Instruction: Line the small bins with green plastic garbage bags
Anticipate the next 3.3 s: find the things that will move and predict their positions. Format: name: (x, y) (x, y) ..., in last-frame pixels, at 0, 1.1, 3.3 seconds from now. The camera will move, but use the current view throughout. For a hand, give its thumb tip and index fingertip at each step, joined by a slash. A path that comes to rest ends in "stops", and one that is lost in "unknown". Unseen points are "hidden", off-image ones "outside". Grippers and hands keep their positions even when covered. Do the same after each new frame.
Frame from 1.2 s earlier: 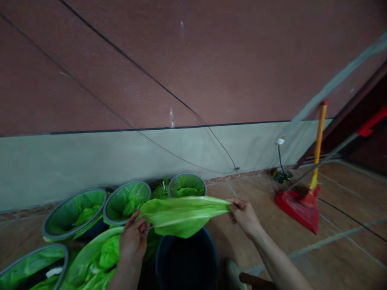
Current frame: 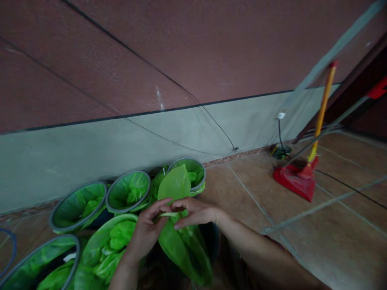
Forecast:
green plastic garbage bag: (181, 226) (188, 212) (187, 253)
left hand: (170, 215)/(171, 202) (133, 207)/(131, 196) unknown
right hand: (174, 232)/(170, 221) (217, 174)/(219, 177) (234, 289)/(222, 271)

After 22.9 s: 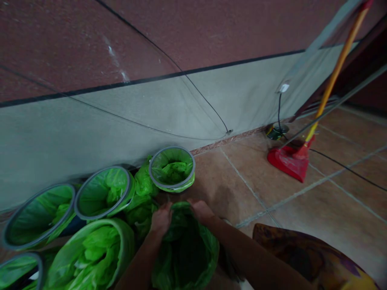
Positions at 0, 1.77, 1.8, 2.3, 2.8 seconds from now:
left hand: (170, 212)/(172, 206) (163, 229)/(155, 211) (165, 223)/(156, 207) (169, 210)/(170, 206) (164, 206)/(157, 196)

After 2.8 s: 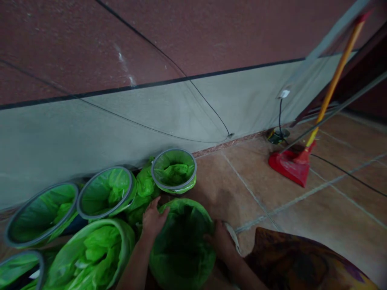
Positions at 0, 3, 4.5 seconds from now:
grey bin rim ring: (174, 169) (183, 242) (181, 246)
left hand: (166, 207)/(159, 197) (149, 238)/(153, 232) (150, 236)/(154, 230)
right hand: (209, 230)/(212, 219) (215, 236)/(214, 234) (171, 226)/(175, 218)

